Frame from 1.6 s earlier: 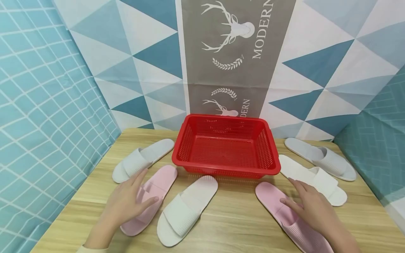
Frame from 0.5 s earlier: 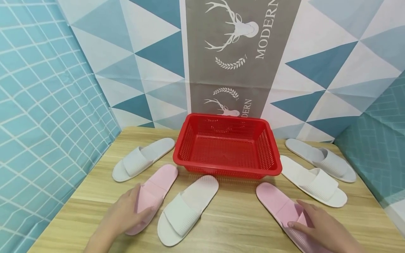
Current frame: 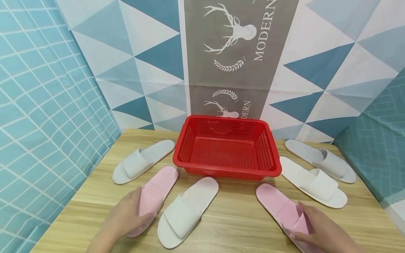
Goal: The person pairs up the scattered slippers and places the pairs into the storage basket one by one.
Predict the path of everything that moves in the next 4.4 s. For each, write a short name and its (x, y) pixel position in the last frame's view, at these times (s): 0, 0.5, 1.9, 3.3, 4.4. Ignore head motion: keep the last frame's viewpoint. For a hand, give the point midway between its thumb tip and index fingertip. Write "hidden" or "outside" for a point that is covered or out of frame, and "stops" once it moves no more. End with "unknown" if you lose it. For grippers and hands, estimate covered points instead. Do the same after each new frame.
pink slipper: (287, 216) (285, 214) (282, 212) (275, 210) (273, 209)
right hand: (292, 221) (289, 219) (290, 222) (284, 219) (283, 215)

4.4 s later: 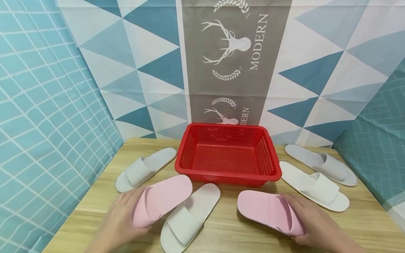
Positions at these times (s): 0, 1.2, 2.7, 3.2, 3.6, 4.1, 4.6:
pink slipper: (158, 202) (167, 205) (177, 212) (177, 213) (178, 213) stops
pink slipper: (274, 212) (271, 215) (263, 215) (262, 215) stops
left hand: (143, 208) (153, 210) (160, 215) stops
right hand: (284, 218) (279, 221) (272, 221) (271, 221) (269, 223) stops

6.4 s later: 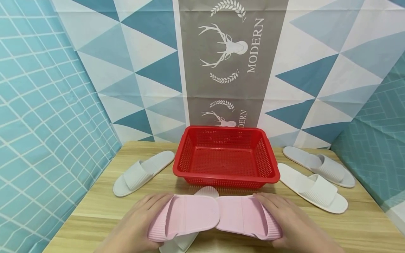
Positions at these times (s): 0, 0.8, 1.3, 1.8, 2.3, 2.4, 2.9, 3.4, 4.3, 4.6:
pink slipper: (182, 216) (185, 217) (185, 217) (186, 217) (189, 217) (189, 217) (189, 217) (190, 218) (193, 218) (194, 219)
pink slipper: (248, 216) (244, 217) (243, 216) (241, 217) (241, 217) (241, 217) (240, 217) stops
left hand: (164, 220) (167, 219) (167, 219) (168, 220) (170, 220) (171, 219) (171, 219) (171, 220) (174, 222) (175, 222)

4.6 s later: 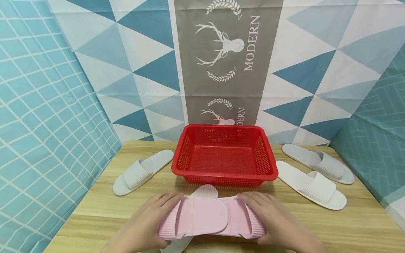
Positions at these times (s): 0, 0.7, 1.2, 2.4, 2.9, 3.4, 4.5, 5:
pink slipper: (192, 217) (192, 218) (193, 218) (198, 217) (200, 218) stops
pink slipper: (235, 217) (235, 219) (236, 219) (239, 218) (241, 218) (244, 220) stops
left hand: (173, 220) (174, 222) (176, 222) (180, 219) (182, 220) (184, 220) stops
right hand: (239, 222) (239, 224) (238, 224) (237, 223) (234, 224) (234, 225) (233, 224) (231, 223)

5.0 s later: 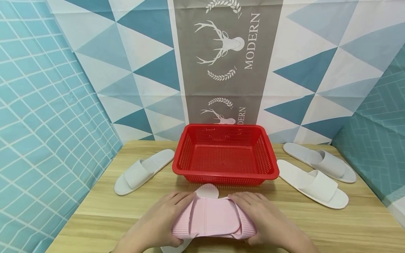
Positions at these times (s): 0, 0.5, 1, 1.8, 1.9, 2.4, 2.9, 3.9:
pink slipper: (245, 221) (245, 221) (245, 221) (242, 220) (242, 221) (238, 222) (236, 221) (234, 221)
left hand: (186, 219) (188, 219) (190, 219) (191, 219) (191, 220) (194, 221) (196, 221) (198, 222)
right hand: (231, 223) (233, 222) (233, 222) (231, 223) (230, 222) (226, 222) (223, 221) (222, 220)

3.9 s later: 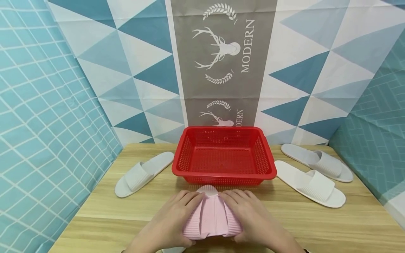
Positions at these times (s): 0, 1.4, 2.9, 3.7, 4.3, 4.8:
left hand: (197, 220) (202, 215) (182, 198) (181, 204) (182, 207) (179, 204)
right hand: (220, 219) (217, 213) (225, 212) (223, 213) (222, 217) (225, 214)

